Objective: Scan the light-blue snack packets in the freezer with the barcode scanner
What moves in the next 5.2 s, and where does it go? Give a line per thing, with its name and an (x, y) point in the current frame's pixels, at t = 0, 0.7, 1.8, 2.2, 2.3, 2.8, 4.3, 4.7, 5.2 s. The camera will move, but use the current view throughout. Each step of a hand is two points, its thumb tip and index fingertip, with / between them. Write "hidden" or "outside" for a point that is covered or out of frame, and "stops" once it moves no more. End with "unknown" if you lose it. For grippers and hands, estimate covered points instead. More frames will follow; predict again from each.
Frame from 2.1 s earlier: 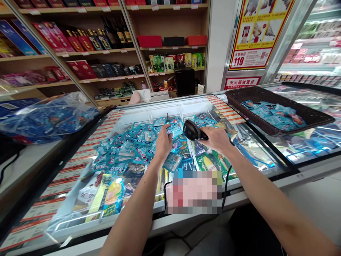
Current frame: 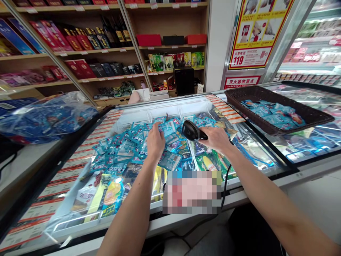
black handheld barcode scanner: (192, 131) (196, 127) (209, 113) (206, 115) (204, 117) (201, 119) (192, 133) (193, 132) (201, 121)
light-blue snack packet: (168, 128) (159, 130) hidden hidden hidden hidden hidden hidden hidden
light-blue snack packet: hidden hidden (195, 124) (194, 129) (190, 128) (182, 126) (175, 128) (175, 128) (164, 130)
left hand: (162, 133)/(161, 123) (178, 138)/(178, 134) (195, 119)/(192, 114) (198, 130)/(197, 123) (195, 129)/(188, 121) (179, 130)/(176, 124) (171, 131)/(169, 125) (171, 130)/(169, 123) (161, 131)/(156, 122)
right hand: (199, 139)/(200, 132) (203, 135)/(204, 129) (212, 122)/(215, 118) (210, 124)/(212, 120) (208, 126)/(211, 121) (207, 129)/(208, 123) (201, 140)/(200, 133) (201, 139)/(200, 132) (206, 131)/(209, 125)

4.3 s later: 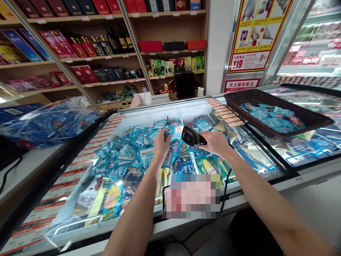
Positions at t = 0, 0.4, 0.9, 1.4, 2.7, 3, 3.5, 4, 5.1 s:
black handheld barcode scanner: (192, 137) (192, 136) (200, 125) (201, 123) (194, 132) (193, 135) (193, 136) (198, 128) (202, 123)
light-blue snack packet: (175, 132) (175, 132) (164, 134) (163, 133) hidden hidden hidden hidden hidden
light-blue snack packet: hidden hidden hidden (191, 134) (175, 130) (175, 131) (176, 131) (168, 132) (168, 132)
left hand: (171, 135)/(169, 129) (171, 134)/(169, 127) (161, 136)/(156, 126) (187, 142)/(189, 133) (170, 131)/(168, 126) (170, 131)/(168, 126) (170, 132)/(169, 126) (160, 132)/(163, 126) (186, 144)/(196, 138)
right hand: (200, 144)/(200, 137) (200, 143)/(199, 135) (205, 135)/(208, 129) (206, 133)/(209, 127) (201, 140)/(202, 134) (200, 143)/(200, 136) (200, 144)/(200, 136) (204, 137)/(206, 131) (207, 132)/(210, 128)

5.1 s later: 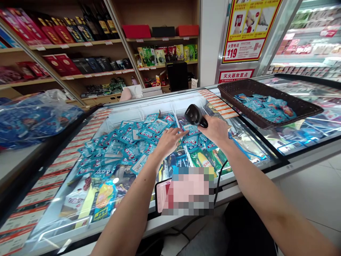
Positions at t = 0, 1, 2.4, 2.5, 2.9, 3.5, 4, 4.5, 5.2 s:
black handheld barcode scanner: (194, 115) (194, 117) (187, 123) (188, 123) (184, 128) (184, 129) (185, 129) (187, 125) (191, 119)
light-blue snack packet: (191, 130) (184, 130) (172, 121) (170, 125) (167, 124) (168, 126) (169, 126) (159, 129) (158, 127)
left hand: (178, 138)/(189, 132) (178, 132)/(182, 132) (170, 128)/(167, 123) (165, 126)/(165, 121) (163, 125)/(165, 120) (165, 125)/(168, 121) (165, 125)/(168, 121) (155, 125)/(152, 118) (190, 139)/(188, 131)
right hand: (200, 125)/(203, 120) (198, 126)/(202, 122) (195, 131)/(197, 124) (195, 131)/(196, 124) (192, 136)/(192, 128) (193, 137)/(192, 129) (193, 136)/(193, 129) (194, 134)/(196, 128) (196, 128)/(199, 121)

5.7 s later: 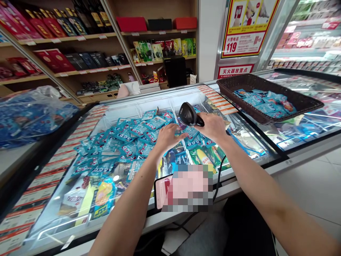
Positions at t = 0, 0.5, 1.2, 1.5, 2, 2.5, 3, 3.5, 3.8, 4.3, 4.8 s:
black handheld barcode scanner: (189, 114) (189, 113) (184, 124) (184, 124) (185, 123) (187, 118) (188, 117) (189, 114) (183, 123) (181, 126) (181, 125)
light-blue snack packet: (187, 132) (174, 125) (167, 121) (168, 121) (166, 121) (161, 123) (158, 124) hidden hidden hidden hidden
light-blue snack packet: hidden hidden hidden hidden hidden hidden (190, 136) (173, 122) (168, 119) stops
left hand: (186, 135)/(182, 132) (172, 126)/(168, 122) (164, 124)/(162, 118) (164, 124)/(162, 118) (162, 123)/(159, 116) (161, 126)/(163, 118) (188, 141)/(184, 130) (178, 130)/(167, 117) (172, 127)/(163, 117) stops
right hand: (195, 124)/(197, 117) (196, 123)/(198, 116) (192, 132)/(192, 125) (193, 132)/(192, 125) (193, 130)/(194, 124) (194, 127)/(197, 120) (195, 126)/(197, 120) (195, 125)/(197, 118) (191, 131)/(192, 122) (190, 134)/(189, 126) (191, 133)/(190, 126)

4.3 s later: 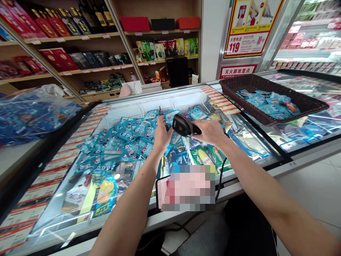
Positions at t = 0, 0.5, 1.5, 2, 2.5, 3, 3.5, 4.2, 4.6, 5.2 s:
black handheld barcode scanner: (184, 126) (184, 125) (181, 126) (181, 125) (181, 125) (195, 110) (199, 109) (214, 105) (219, 101) (215, 102)
light-blue snack packet: (170, 118) (170, 118) (165, 117) (165, 117) (165, 117) (166, 118) (162, 120) hidden hidden hidden
left hand: (174, 127)/(165, 117) (173, 127)/(166, 117) (170, 125)/(160, 118) (170, 125)/(160, 119) (168, 126)/(160, 119) (162, 121)/(158, 113) (184, 137)/(185, 129) (176, 132)/(180, 130) (210, 140)/(207, 124) (210, 137)/(209, 125)
right hand: (193, 134)/(192, 125) (193, 133)/(192, 126) (188, 135)/(190, 131) (189, 135)/(190, 131) (189, 136)/(190, 131) (199, 121)/(203, 117) (202, 119)/(207, 116) (215, 114)/(219, 113) (219, 110)/(222, 110) (216, 112)/(218, 112)

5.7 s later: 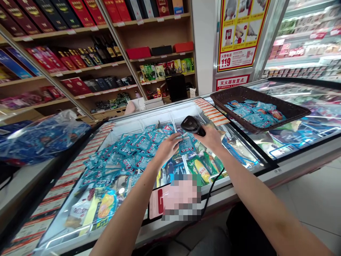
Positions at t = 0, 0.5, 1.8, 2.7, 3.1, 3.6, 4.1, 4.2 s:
black handheld barcode scanner: (192, 125) (188, 130) (175, 141) (179, 136) (183, 132) stops
light-blue snack packet: (184, 143) (162, 139) (158, 138) (154, 137) stops
left hand: (179, 144)/(184, 141) (159, 144)/(165, 142) (154, 143)/(155, 137) (152, 143)/(151, 135) (169, 151)/(170, 142) (171, 151)/(173, 144) (173, 153)/(180, 150) (175, 152)/(176, 149)
right hand: (195, 134)/(198, 131) (192, 139)/(195, 135) (183, 148)/(183, 140) (185, 144)/(186, 137) (188, 140)/(191, 134) stops

